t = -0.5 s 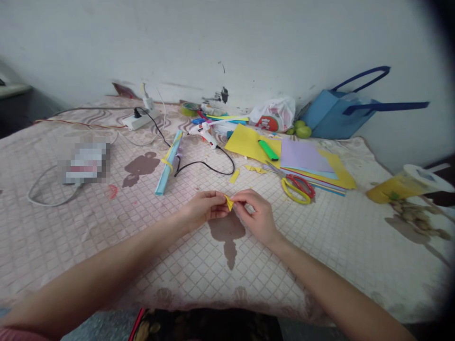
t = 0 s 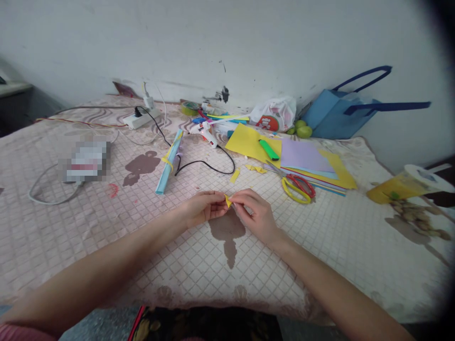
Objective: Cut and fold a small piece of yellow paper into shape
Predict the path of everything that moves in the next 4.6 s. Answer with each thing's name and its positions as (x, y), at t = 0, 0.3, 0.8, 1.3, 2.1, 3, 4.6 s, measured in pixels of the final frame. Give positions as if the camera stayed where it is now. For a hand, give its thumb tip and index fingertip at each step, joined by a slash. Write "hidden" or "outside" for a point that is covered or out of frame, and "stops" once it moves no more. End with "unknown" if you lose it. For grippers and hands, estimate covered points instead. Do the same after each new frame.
small folded yellow paper: (228, 202) (228, 199) (231, 196) (230, 200) (231, 201) (228, 195) (226, 184)
scissors with red and yellow handles: (292, 185) (292, 185) (292, 185) (292, 185) (292, 185) (291, 183) (257, 198)
left hand: (227, 198)/(227, 199) (224, 197)/(229, 195) (229, 197)/(228, 195) (233, 201)/(227, 200) (236, 202)/(227, 207) (234, 196)/(224, 201) (231, 186)/(223, 191)
right hand: (238, 205)/(227, 202) (238, 205)/(227, 202) (239, 201)/(234, 203) (235, 203)/(233, 208) (235, 200)/(234, 208) (288, 189)/(297, 186) (244, 199)/(243, 200)

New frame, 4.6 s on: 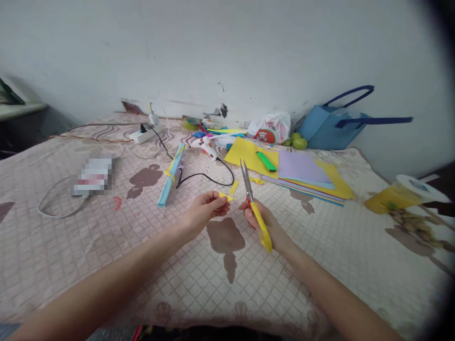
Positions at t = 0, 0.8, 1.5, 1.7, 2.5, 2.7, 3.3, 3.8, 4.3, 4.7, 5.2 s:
small folded yellow paper: (225, 196) (226, 182) (227, 184) (227, 183) (227, 185) (228, 187) (230, 191) (232, 193) (231, 194) (226, 198) (228, 204)
scissors with red and yellow handles: (255, 210) (255, 224) (255, 223) (255, 223) (256, 223) (257, 223) (261, 228) (265, 231) (265, 229) (286, 200) (281, 191)
left hand: (230, 198)/(223, 203) (231, 183)/(227, 188) (231, 184)/(227, 189) (231, 185)/(227, 190) (232, 186)/(228, 191) (232, 187)/(228, 193) (234, 191)/(230, 196) (235, 196)/(233, 198) (235, 196)/(235, 197) (231, 199)/(223, 202) (231, 206)/(224, 204)
right hand: (243, 211)/(243, 212) (245, 229)/(251, 223) (247, 228)/(254, 227) (247, 228)/(254, 227) (248, 229)/(254, 228) (249, 229)/(256, 229) (253, 232)/(260, 232) (256, 235)/(264, 236) (257, 234)/(263, 236) (279, 202)/(289, 201) (270, 193)/(270, 192)

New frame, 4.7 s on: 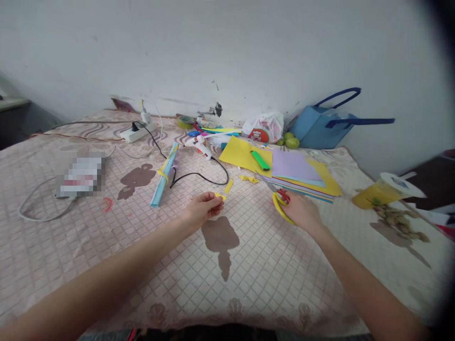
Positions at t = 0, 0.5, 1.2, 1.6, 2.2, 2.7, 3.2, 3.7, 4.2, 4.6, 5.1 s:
small folded yellow paper: (220, 197) (222, 203) (227, 212) (227, 215) (226, 211) (225, 211) (222, 214) (223, 211) stops
scissors with red and yellow handles: (279, 198) (274, 189) (283, 198) stops
left hand: (225, 198)/(217, 201) (226, 205)/(219, 203) (228, 213)/(223, 212) (229, 213)/(225, 213) (224, 209)/(221, 211) (228, 211)/(223, 210) (228, 208)/(222, 214) (228, 212)/(222, 213) stops
right hand: (272, 200)/(282, 199) (264, 191)/(264, 191) (227, 208)/(229, 214) (224, 205)/(227, 213) (228, 209)/(232, 212) (230, 202)/(230, 212) (224, 214)/(228, 217) (225, 210)/(227, 216) (227, 206)/(229, 215) (225, 211)/(228, 216) (232, 213)/(229, 210)

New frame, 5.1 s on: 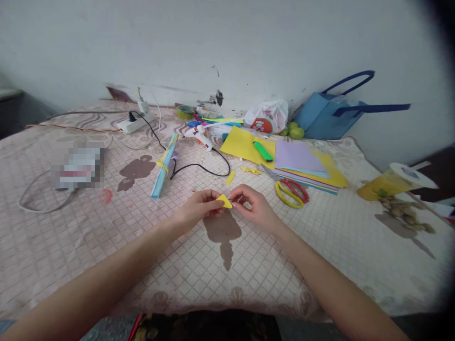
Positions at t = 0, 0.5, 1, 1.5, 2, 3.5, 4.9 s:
right hand: (234, 205)/(231, 201) (235, 206)/(227, 207) (237, 204)/(228, 206) (238, 204)/(227, 207) (236, 205)/(227, 206) (227, 203)/(228, 204) (227, 199)/(231, 202)

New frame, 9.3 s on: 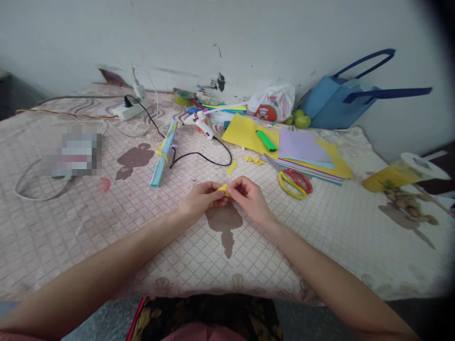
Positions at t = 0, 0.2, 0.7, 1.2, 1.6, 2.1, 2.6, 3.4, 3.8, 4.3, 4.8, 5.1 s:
right hand: (227, 189)/(232, 192) (228, 189)/(232, 191) (228, 189)/(232, 191) (227, 190)/(233, 185) (226, 191)/(229, 191) (227, 191)/(231, 194) (226, 196)/(229, 197) (224, 196)/(228, 200) (229, 192)/(235, 197) stops

